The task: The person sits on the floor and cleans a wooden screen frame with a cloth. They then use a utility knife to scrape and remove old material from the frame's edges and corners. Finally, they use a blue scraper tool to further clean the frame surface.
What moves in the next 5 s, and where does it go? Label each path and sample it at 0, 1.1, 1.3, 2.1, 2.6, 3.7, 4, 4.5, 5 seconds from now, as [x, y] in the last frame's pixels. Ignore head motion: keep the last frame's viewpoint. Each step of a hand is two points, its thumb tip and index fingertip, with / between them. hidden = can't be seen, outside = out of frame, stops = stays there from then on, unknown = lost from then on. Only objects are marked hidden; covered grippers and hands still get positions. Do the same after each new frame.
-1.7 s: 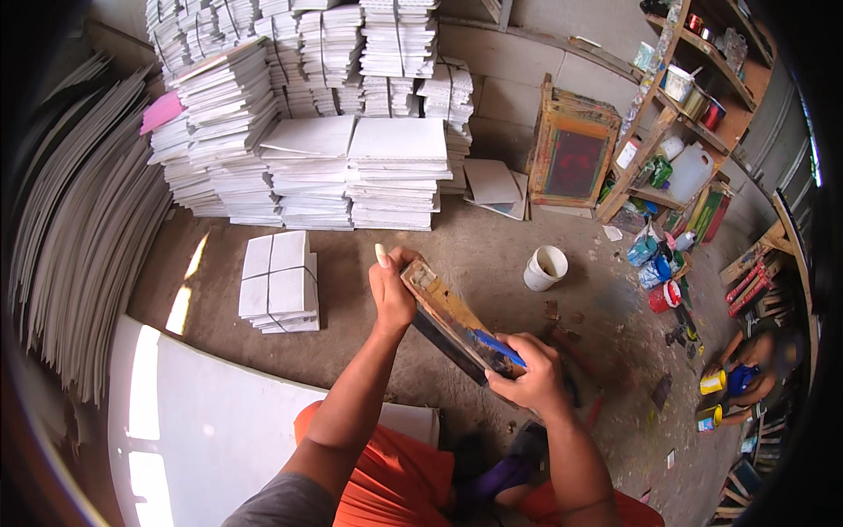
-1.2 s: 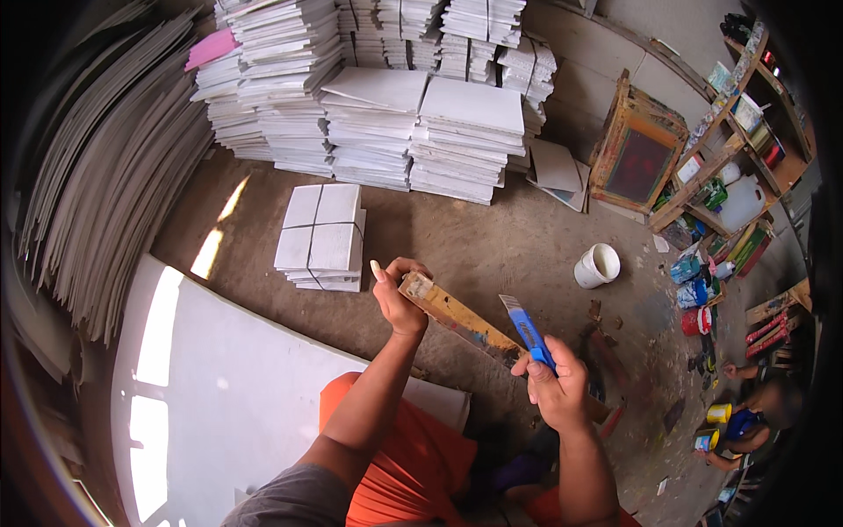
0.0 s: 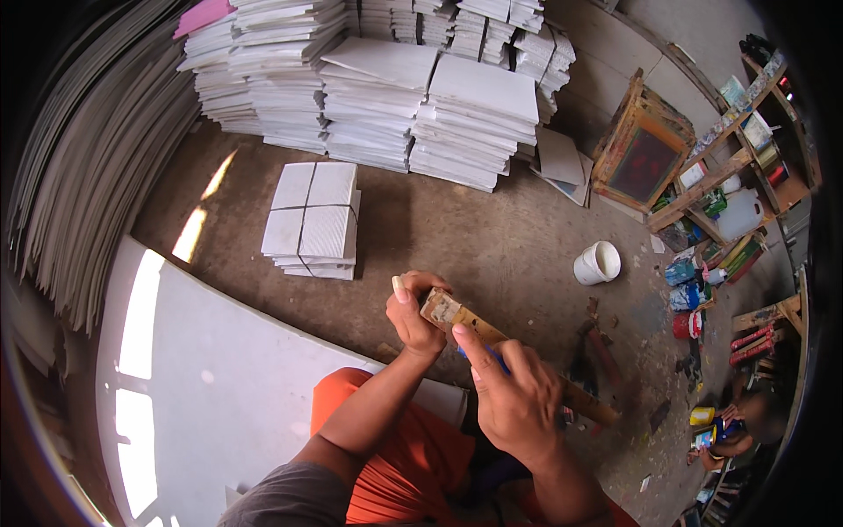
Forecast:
wooden screen-printing frame: [511, 358] [535, 378] [535, 378] [534, 375] [536, 376] [541, 372] [538, 375] [538, 371] [535, 384]
blue utility knife: [482, 354] [480, 373] [514, 358] [485, 379] [487, 379] [492, 369] [488, 377] [478, 368] [543, 358]
left hand: [396, 290]/[441, 286] [424, 315]/[460, 299] [421, 312]/[461, 301] [417, 310]/[458, 302] [416, 311]/[457, 304] [420, 309]/[457, 298] [421, 314]/[458, 302] stops
right hand: [478, 371]/[467, 329] [481, 387]/[477, 342] [517, 368]/[509, 327] [482, 395]/[496, 343] [479, 396]/[499, 343] [496, 379]/[491, 337] [483, 390]/[502, 335] [480, 382]/[487, 339] [524, 359]/[539, 324]

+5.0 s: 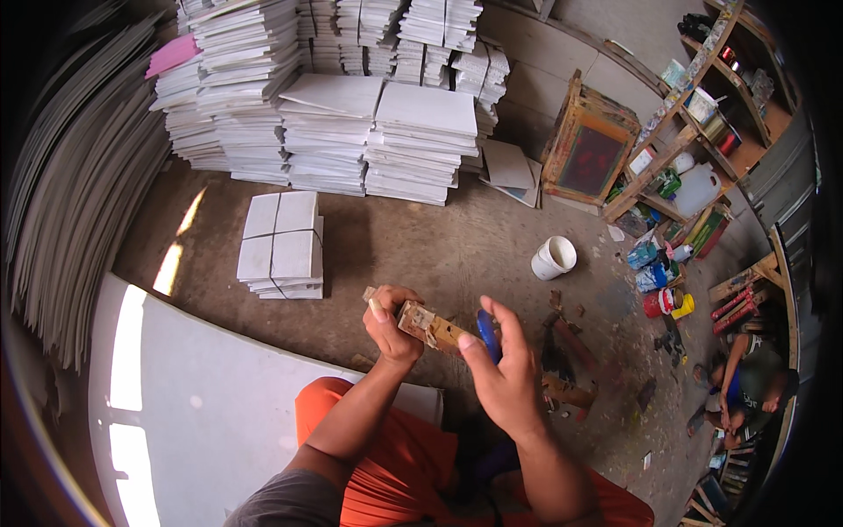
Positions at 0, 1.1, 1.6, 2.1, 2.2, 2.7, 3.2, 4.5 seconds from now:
wooden screen-printing frame: [489, 360] [498, 361] [509, 361] [515, 360] [516, 360] [518, 362] [518, 351] [529, 336]
blue utility knife: [489, 333] [491, 327] [476, 349] [511, 320] [514, 314] [505, 349] [518, 322] [550, 319]
left hand: [376, 309]/[415, 298] [397, 312]/[429, 303] [412, 314]/[437, 305] [429, 303]/[451, 305] [429, 302]/[449, 301] [424, 301]/[450, 298] [446, 278]/[464, 284] [484, 253]/[491, 268]
right hand: [470, 335]/[482, 305] [473, 326]/[479, 327] [480, 336]/[485, 330] [504, 322]/[512, 317] [505, 315]/[513, 315] [484, 335]/[499, 328] [514, 322]/[517, 312] [545, 313]/[550, 307]

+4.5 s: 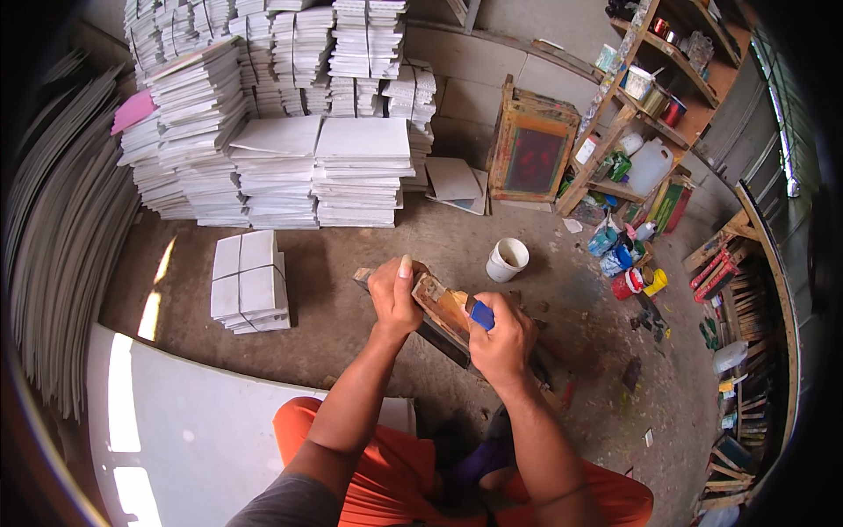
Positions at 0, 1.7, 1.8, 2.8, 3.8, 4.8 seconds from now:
wooden screen-printing frame: [464, 332] [476, 317] [476, 315] [479, 318] [476, 314] [455, 311]
blue utility knife: [481, 314] [488, 322] [488, 317] [505, 314] [523, 308] [504, 331]
left hand: [404, 263]/[421, 275] [422, 235]/[433, 250] [424, 235]/[432, 250] [424, 237]/[426, 255] [421, 239]/[423, 255] [382, 235]/[395, 248]
right hand: [476, 309]/[478, 303] [489, 303]/[493, 301] [491, 301]/[494, 301] [509, 310]/[511, 301] [512, 308]/[513, 303] [487, 325]/[496, 316]

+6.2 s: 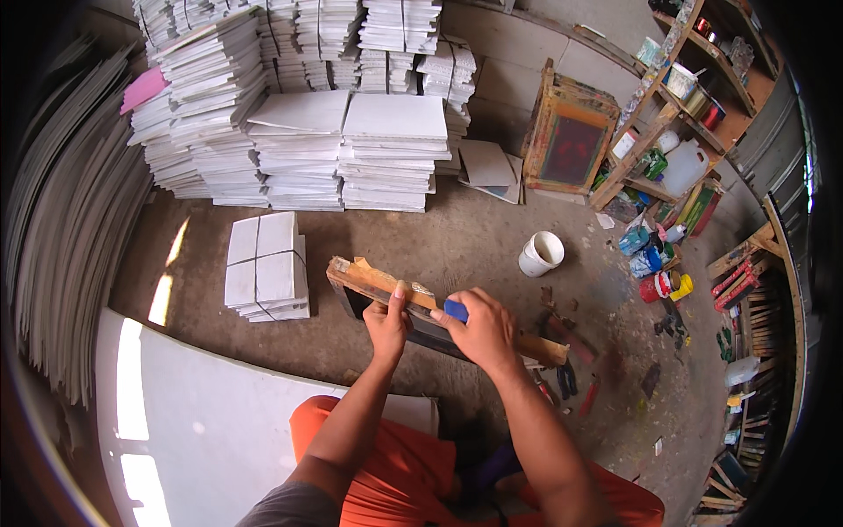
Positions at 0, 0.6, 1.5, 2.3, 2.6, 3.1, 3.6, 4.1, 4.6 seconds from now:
blue utility knife: [456, 311] [459, 287] [467, 301] [502, 319] [458, 338] [486, 327] [489, 311] [493, 345] [522, 321]
left hand: [397, 286]/[407, 298] [418, 300]/[426, 309] [437, 313]/[441, 319] [431, 323]/[425, 320] [431, 317]/[431, 322] [435, 317]/[435, 319] [436, 321]/[435, 320] [432, 319]/[430, 316] [430, 320]/[425, 316]
right hand: [441, 310]/[455, 300] [453, 296]/[462, 297] [468, 306]/[476, 304] [500, 319]/[506, 308] [468, 338]/[471, 327] [485, 329]/[485, 317] [486, 319]/[491, 314] [494, 341]/[496, 333] [507, 326]/[510, 313]

